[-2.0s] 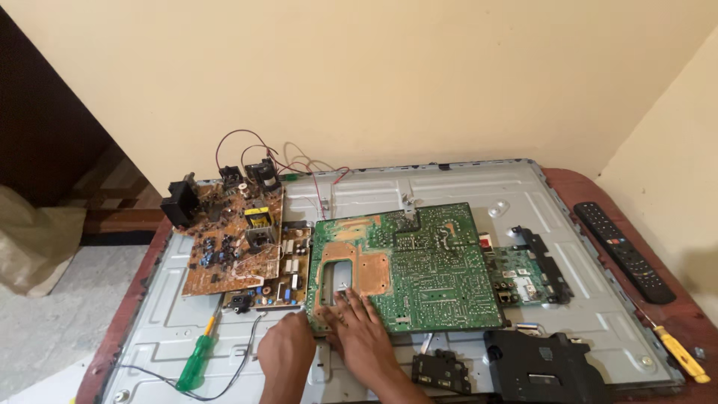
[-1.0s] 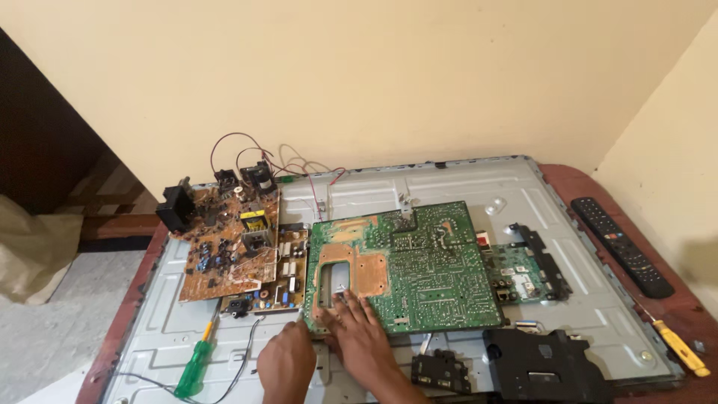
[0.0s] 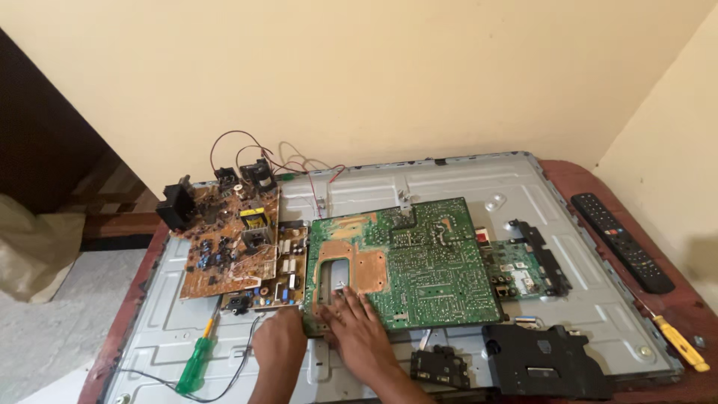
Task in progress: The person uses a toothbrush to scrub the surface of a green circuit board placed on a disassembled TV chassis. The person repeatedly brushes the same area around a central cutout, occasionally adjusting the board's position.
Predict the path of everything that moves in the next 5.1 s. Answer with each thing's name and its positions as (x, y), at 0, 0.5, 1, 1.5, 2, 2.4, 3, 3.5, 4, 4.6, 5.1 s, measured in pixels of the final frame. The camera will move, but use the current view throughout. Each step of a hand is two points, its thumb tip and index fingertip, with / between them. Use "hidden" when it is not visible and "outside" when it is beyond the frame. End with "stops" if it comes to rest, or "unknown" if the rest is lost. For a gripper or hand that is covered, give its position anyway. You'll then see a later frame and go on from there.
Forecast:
orange toothbrush: hidden (306, 390) (306, 390) (306, 390) (306, 390) (306, 390) (306, 390) (306, 390) (306, 390) (300, 356) (313, 350)
left hand: (291, 320)/(293, 329) (293, 326)/(297, 330) (297, 319)/(299, 324) (301, 321)/(303, 325) (299, 326)/(301, 329) (298, 318)/(299, 322) (295, 322)/(297, 327) (293, 328)/(297, 333) (299, 333)/(303, 333) (289, 336)/(285, 335) (279, 341)/(275, 344)
right hand: (339, 328)/(320, 307) (329, 332)/(318, 308) (332, 330)/(321, 307) (332, 329)/(323, 308) (327, 332)/(322, 305) (337, 327)/(323, 305) (330, 330)/(323, 305) (328, 332)/(324, 308) (339, 330)/(322, 306) (315, 379)/(305, 355) (346, 380)/(323, 342)

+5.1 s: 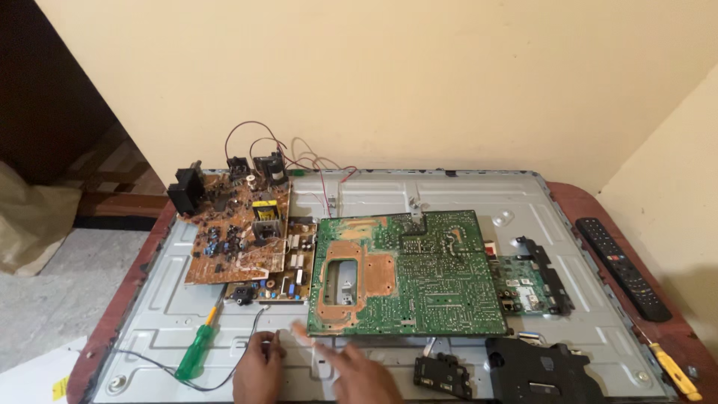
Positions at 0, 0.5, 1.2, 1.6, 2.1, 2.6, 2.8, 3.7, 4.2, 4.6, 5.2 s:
orange toothbrush: (322, 351) (347, 336) (345, 339) (344, 349) (318, 357) (317, 376) stops
small red and black screwdriver: (275, 341) hidden hidden hidden hidden (265, 353) hidden hidden hidden hidden hidden
left hand: (277, 341)/(272, 343) (276, 345)/(271, 339) (273, 345)/(268, 339) (275, 344)/(271, 340) (277, 342)/(273, 336) (280, 344)/(276, 344) (293, 335)/(290, 335) (297, 324)/(297, 330) (294, 330)/(296, 333) stops
right hand: (345, 384)/(324, 344) (359, 363)/(339, 329) (361, 368)/(344, 338) (361, 375)/(341, 343) (339, 380)/(321, 354) (338, 340)/(331, 313) (340, 343)/(331, 310) (322, 338)/(315, 307) (316, 342)/(320, 304) stops

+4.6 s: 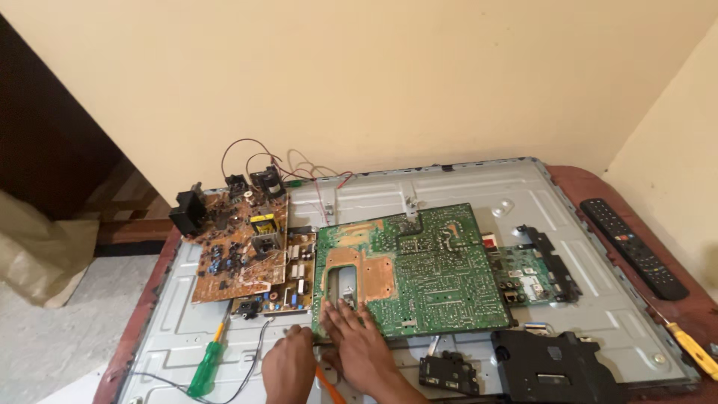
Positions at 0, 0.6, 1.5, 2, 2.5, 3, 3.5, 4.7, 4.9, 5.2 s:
small red and black screwdriver: hidden hidden hidden hidden hidden hidden hidden (307, 349) (323, 336) (324, 329)
left hand: (303, 342)/(306, 345) (305, 342)/(308, 345) (309, 339)/(312, 342) (309, 341)/(311, 343) (304, 339)/(307, 345) (304, 332)/(308, 338) (308, 336)/(310, 341) (303, 315)/(312, 311) (313, 315)/(324, 310) (321, 310)/(334, 307)
right hand: (323, 353)/(325, 313) (324, 355)/(327, 317) (323, 356)/(327, 314) (324, 356)/(328, 318) (325, 357)/(327, 318) (325, 357)/(330, 318) (325, 355)/(327, 315) (338, 356)/(329, 310) (340, 351)/(327, 305) (334, 352)/(318, 314)

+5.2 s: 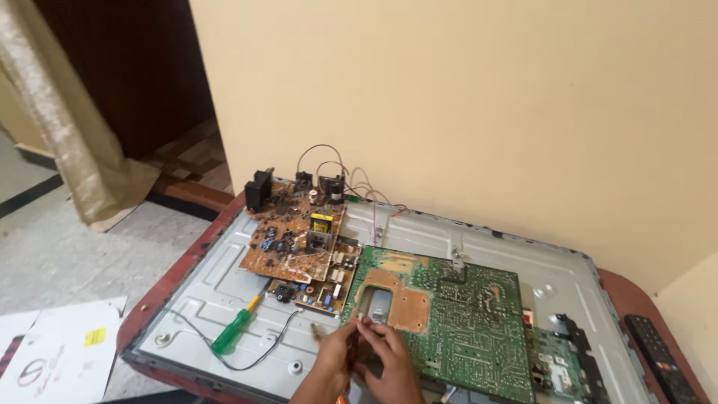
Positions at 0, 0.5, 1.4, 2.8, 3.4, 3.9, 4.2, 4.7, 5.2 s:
small red and black screwdriver: (355, 342) (392, 314) (378, 326) (390, 329) (385, 331) (385, 328) (385, 329) (382, 329) (380, 332)
left hand: (352, 324)/(365, 324) (368, 353)/(364, 344) (370, 391)/(369, 359) (366, 388)/(366, 369) stops
right hand: (362, 368)/(358, 326) (380, 324)/(382, 321) (365, 329)/(375, 327) (377, 332)/(370, 328) (371, 335)/(369, 333) stops

